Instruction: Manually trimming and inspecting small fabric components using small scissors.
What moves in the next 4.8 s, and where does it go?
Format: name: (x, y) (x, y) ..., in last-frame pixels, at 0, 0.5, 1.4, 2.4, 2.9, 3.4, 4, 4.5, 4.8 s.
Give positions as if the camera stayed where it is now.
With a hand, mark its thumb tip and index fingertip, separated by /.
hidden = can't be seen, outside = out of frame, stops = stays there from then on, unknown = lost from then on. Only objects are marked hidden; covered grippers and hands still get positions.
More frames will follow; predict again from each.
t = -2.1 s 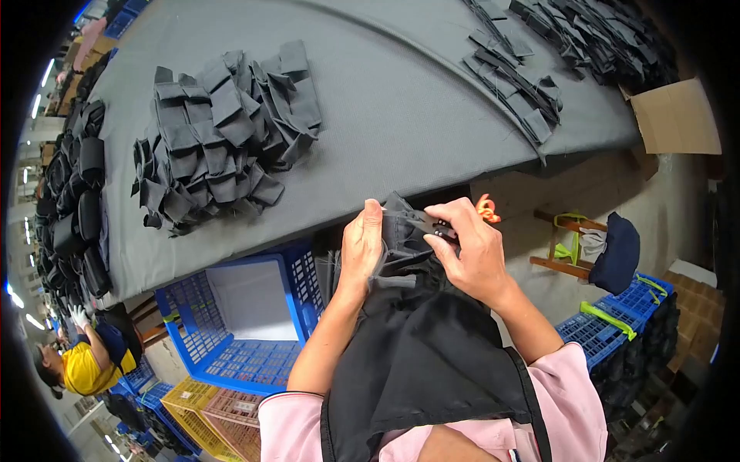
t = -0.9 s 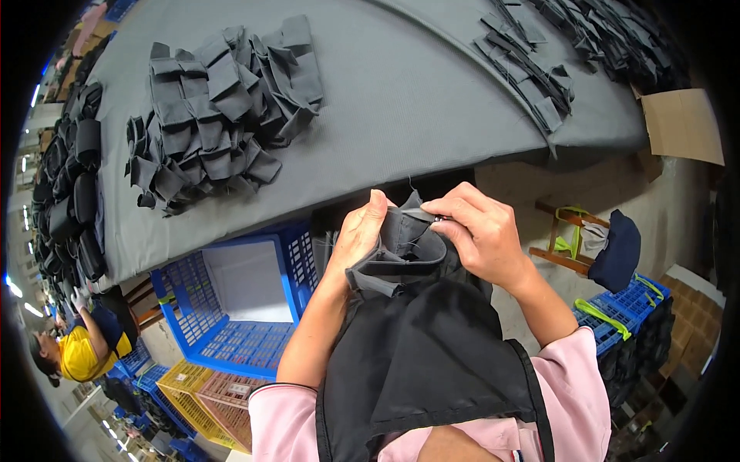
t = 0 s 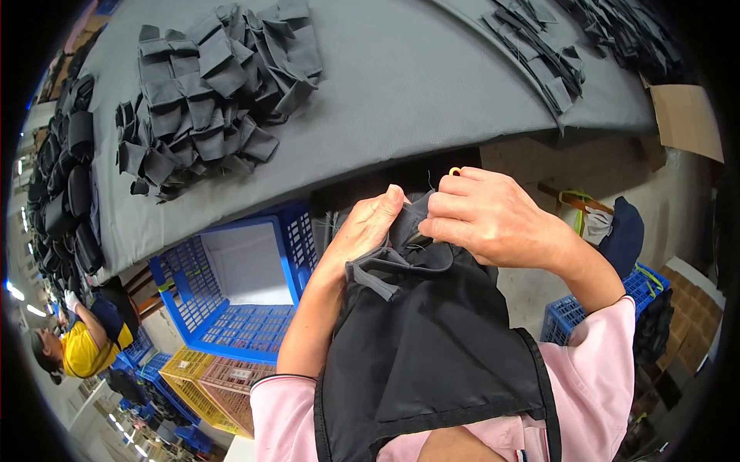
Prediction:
gray fabric strip with sewn loops: (404, 245) (405, 250) (401, 263) (403, 255) (403, 254) (401, 249) (405, 237) (406, 188) (395, 180)
small black thread snips with orange loop: (425, 237) (427, 239) (414, 238) (442, 209) (441, 221) (426, 247) (436, 234) (457, 214) (444, 209)
left hand: (399, 180)/(412, 219) (402, 184)/(415, 224) (406, 198)/(419, 233) (395, 189)/(407, 233) (397, 188)/(409, 230) (400, 193)/(411, 227) (399, 196)/(406, 222) (407, 228)/(392, 180) (406, 227)/(381, 182)
right hand: (446, 234)/(438, 226) (448, 235)/(448, 225) (434, 243)/(429, 234) (456, 219)/(454, 202) (456, 229)/(453, 210) (444, 248)/(433, 236) (449, 244)/(443, 227) (444, 205)/(438, 205) (440, 217)/(443, 194)

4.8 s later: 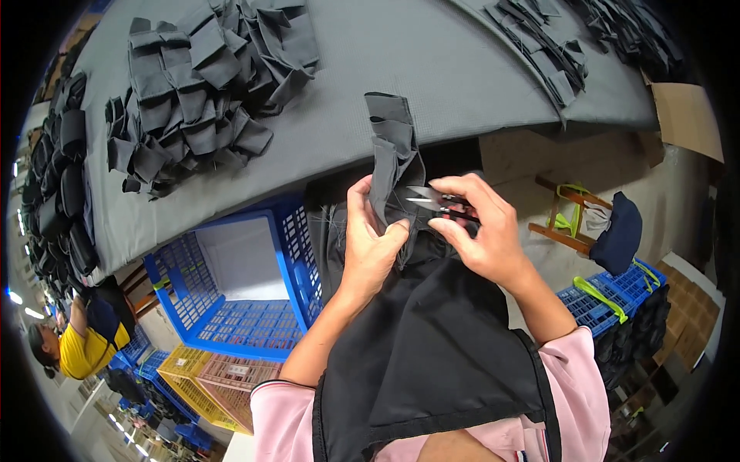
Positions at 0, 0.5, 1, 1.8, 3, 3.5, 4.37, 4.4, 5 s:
gray fabric strip with sewn loops: (393, 173) (408, 180) (393, 177) (374, 145) (352, 149) (354, 150) (364, 153) (364, 154) (373, 172)
small black thread snips with orange loop: (445, 203) (443, 215) (452, 203) (421, 208) (400, 227) (408, 229) (425, 200) (433, 201) (441, 201)
left hand: (405, 221)/(378, 175) (406, 229)/(395, 182) (404, 218)/(391, 176) (361, 163)/(395, 147) (316, 145)/(358, 122) (323, 148)/(363, 126) (344, 162)/(378, 145) (343, 162)/(376, 145) (345, 168)/(375, 157)
right hand: (441, 212)/(444, 187) (451, 223)/(449, 203) (450, 220)/(448, 198) (412, 218)/(421, 195) (402, 234)/(407, 217) (406, 235)/(415, 220) (421, 206)/(429, 188) (427, 205)/(436, 187) (433, 208)/(444, 190)

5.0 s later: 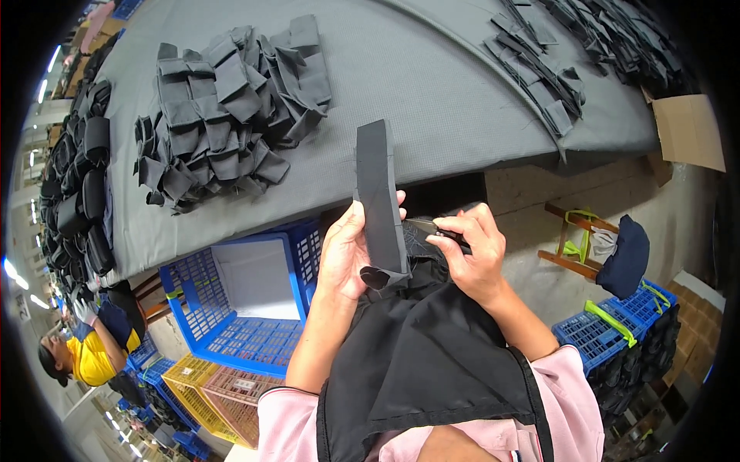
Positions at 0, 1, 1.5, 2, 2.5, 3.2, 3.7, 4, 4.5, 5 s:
gray fabric strip with sewn loops: (379, 203) (376, 218) (378, 219) (382, 222) (390, 227) (377, 224) (387, 227) (392, 229) (394, 227) (398, 232)
small black thread snips with orange loop: (439, 231) (398, 257) (397, 260) (394, 262) (397, 266) (426, 261) (439, 213) (442, 211) (449, 219) (452, 220)
left hand: (354, 200)/(382, 190) (383, 215)/(385, 236) (387, 217)/(389, 237) (387, 220)/(391, 238) (394, 224)/(404, 241) (374, 226)/(399, 204) (387, 221)/(399, 217) (391, 223)/(403, 219) (396, 221)/(404, 218) (411, 235)/(412, 222)
right hand: (433, 238)/(442, 221) (397, 267)/(399, 246) (395, 270)/(399, 252) (402, 271)/(404, 255) (401, 274)/(402, 257) (404, 270)/(407, 257) (436, 220)/(440, 199) (439, 217)/(443, 200) (444, 225)/(454, 211) (443, 227)/(449, 211)

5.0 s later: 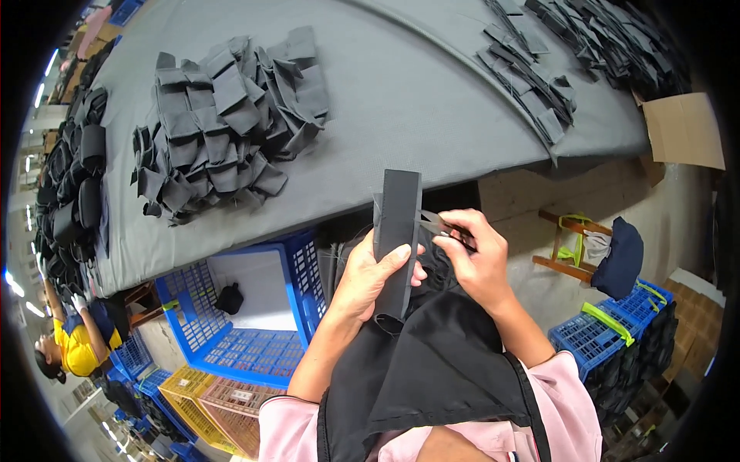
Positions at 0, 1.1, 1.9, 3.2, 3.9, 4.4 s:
gray fabric strip with sewn loops: (397, 243) (407, 248) (408, 249) (400, 243) (411, 248) (413, 250)
small black thread snips with orange loop: (449, 230) (458, 194) (460, 194) (455, 212) (443, 226) (435, 230)
left hand: (410, 245)/(409, 233) (401, 225)/(414, 199) (417, 235)/(423, 209) (413, 226)/(409, 217) (408, 225)/(418, 221) (400, 225)/(428, 227)
right hand: (440, 237)/(446, 221) (449, 204)/(455, 189) (452, 194)/(454, 186) (450, 219)/(459, 199) (444, 232)/(446, 218) (436, 236)/(440, 220)

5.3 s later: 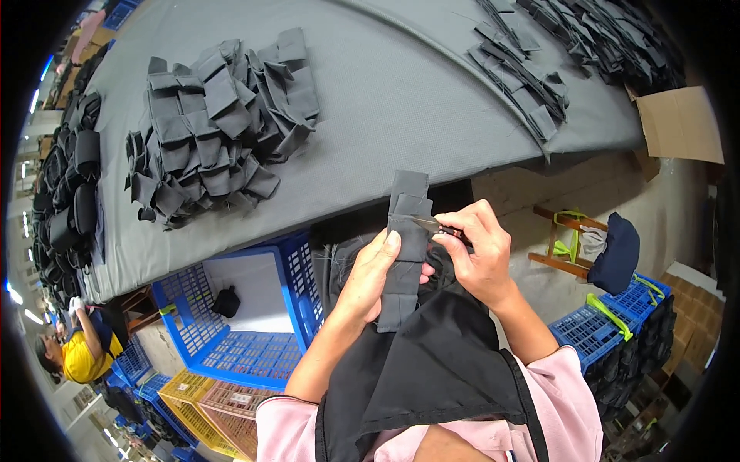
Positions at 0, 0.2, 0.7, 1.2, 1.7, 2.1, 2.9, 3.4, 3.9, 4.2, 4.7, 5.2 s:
gray fabric strip with sewn loops: (405, 252) (409, 253) (409, 254) (408, 243) (395, 235) (395, 234) (399, 245) (399, 259) (403, 256) (397, 240) (395, 242) (400, 246)
small black thread snips with orange loop: (442, 229) (433, 233) (450, 232) (447, 230) (439, 234) (436, 243) (438, 241) (423, 252) (435, 252) (464, 223) (452, 231) (453, 231)
left hand: (396, 228)/(420, 230) (401, 230)/(425, 234) (403, 233)/(423, 234) (414, 234)/(418, 223) (394, 224)/(396, 216) (397, 223)/(398, 210) (401, 237)/(402, 223) (405, 262)/(408, 244) (410, 259)/(413, 240) (401, 249)/(401, 224) (398, 248)/(402, 223) (404, 254)/(409, 234)
right hand: (436, 234)/(443, 218) (436, 240)/(438, 225) (439, 240)/(448, 224) (426, 235)/(435, 222) (415, 238)/(423, 216) (438, 252)/(447, 236) (437, 247)/(440, 233) (425, 261)/(428, 245) (435, 256)/(435, 244) (458, 231)/(463, 217) (446, 236)/(456, 219) (444, 237)/(454, 223)

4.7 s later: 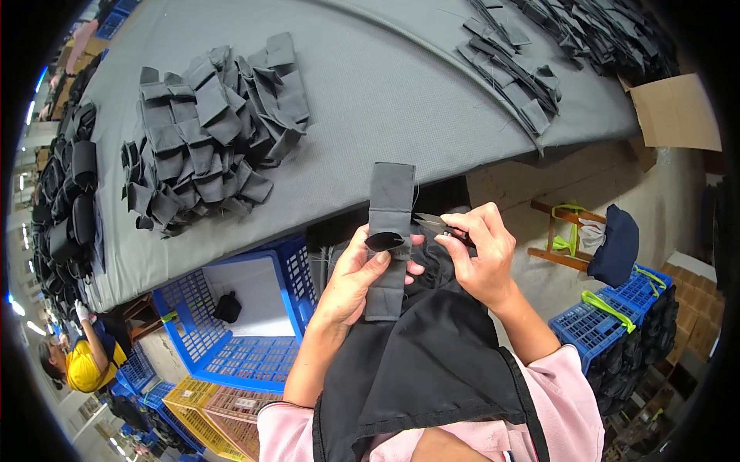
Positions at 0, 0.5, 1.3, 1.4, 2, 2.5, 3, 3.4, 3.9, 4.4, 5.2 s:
gray fabric strip with sewn loops: (388, 241) (393, 246) (393, 248) (394, 249) (399, 251) (396, 254) (396, 256) (400, 247) (400, 248) (404, 244) (407, 242)
small black thread snips with orange loop: (445, 229) (447, 228) (443, 225) (444, 224) (441, 225) (447, 226) (447, 230) (451, 232) (454, 235) (421, 230) (430, 225)
left hand: (391, 248)/(395, 222) (397, 253)/(403, 233) (386, 252)/(412, 238) (386, 251)/(413, 238) (385, 251)/(413, 236) (380, 253)/(410, 246) (374, 253)/(404, 243) (400, 255)/(406, 230) (401, 259)/(403, 228) stops
right hand: (440, 234)/(449, 217) (438, 235)/(447, 221) (432, 234)/(439, 216) (432, 233)/(440, 217) (433, 233)/(437, 215) (441, 235)/(446, 216) (439, 240)/(446, 218) (448, 238)/(455, 220) (446, 237)/(453, 223) (427, 240)/(425, 221) (429, 228)/(424, 214)

